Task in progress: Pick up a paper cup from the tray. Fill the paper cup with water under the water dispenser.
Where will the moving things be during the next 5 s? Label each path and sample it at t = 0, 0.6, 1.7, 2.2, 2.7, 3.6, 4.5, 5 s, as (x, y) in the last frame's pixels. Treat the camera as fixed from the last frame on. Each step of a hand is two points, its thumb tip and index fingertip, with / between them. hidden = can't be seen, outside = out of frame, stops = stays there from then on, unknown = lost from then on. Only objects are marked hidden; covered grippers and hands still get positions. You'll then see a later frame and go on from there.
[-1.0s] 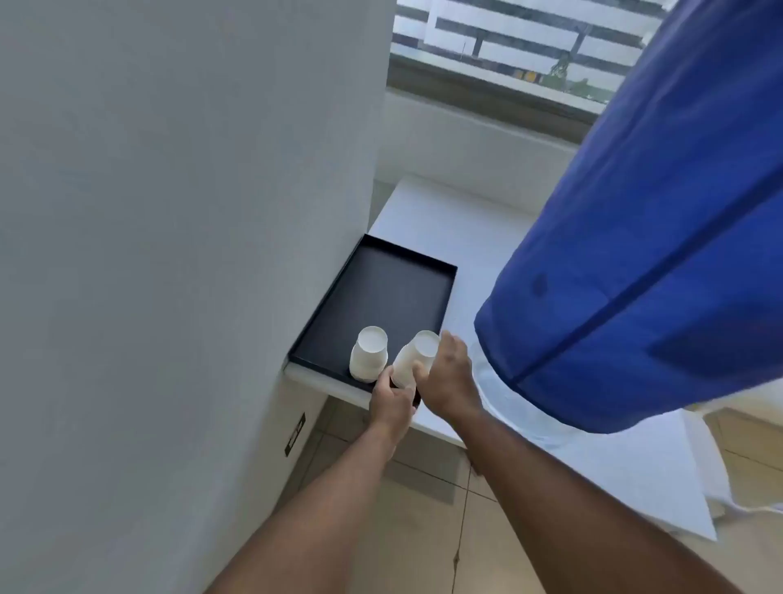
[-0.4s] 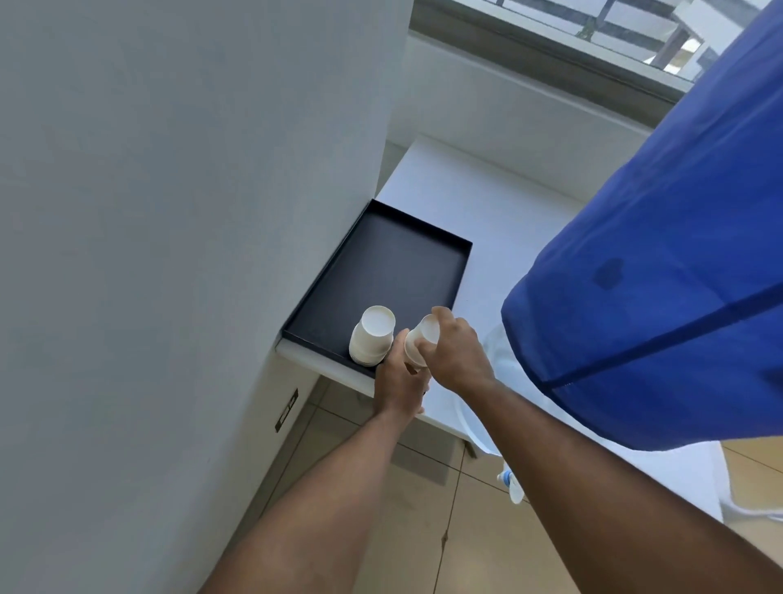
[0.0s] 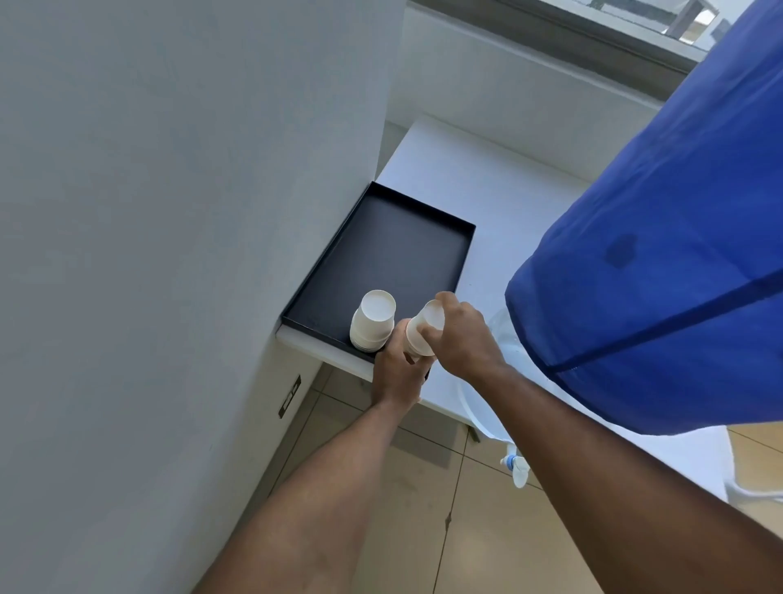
white paper cup: (427, 325) (449, 319) (506, 495) (500, 514) (511, 481) (508, 474) stops
left hand: (433, 352)/(426, 331) (434, 359)/(407, 322) (534, 536)/(489, 438) (498, 502)/(494, 457) (524, 489)/(535, 459) (526, 461)/(532, 459) stops
right hand: (425, 322)/(437, 300) (433, 327)/(459, 292) (475, 512)/(518, 482) (483, 537)/(507, 511) (496, 493)/(514, 479) (497, 491)/(516, 471) stops

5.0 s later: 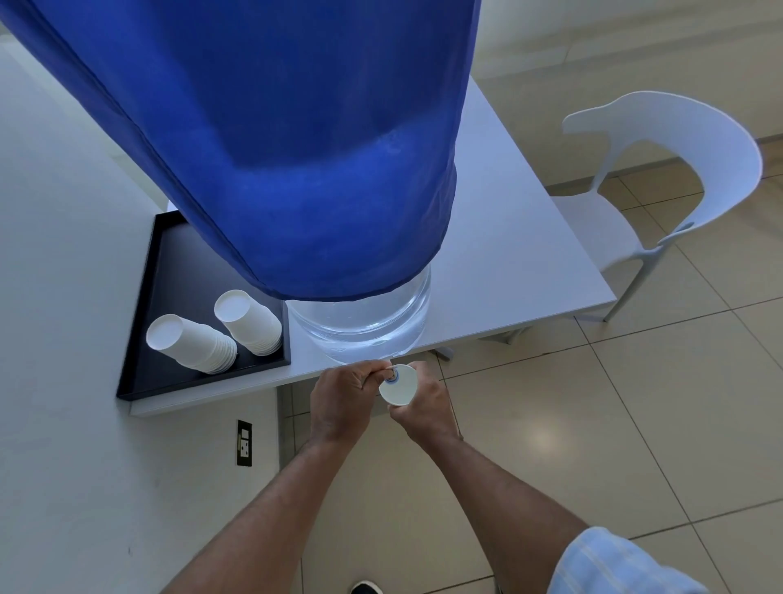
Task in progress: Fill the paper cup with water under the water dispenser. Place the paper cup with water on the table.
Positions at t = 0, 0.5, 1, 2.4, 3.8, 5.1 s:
white paper cup: (398, 386) (399, 385) (399, 386) (400, 388) (510, 315) (496, 290)
left hand: (386, 367)/(389, 360) (388, 367)/(389, 360) (387, 367)/(389, 364) (387, 382)/(388, 376) (406, 398)/(390, 364) (407, 390)/(390, 356)
right hand: (392, 404)/(401, 376) (392, 403)/(401, 376) (391, 405)/(401, 378) (388, 404)/(401, 377) (492, 332)/(519, 303) (495, 328)/(530, 281)

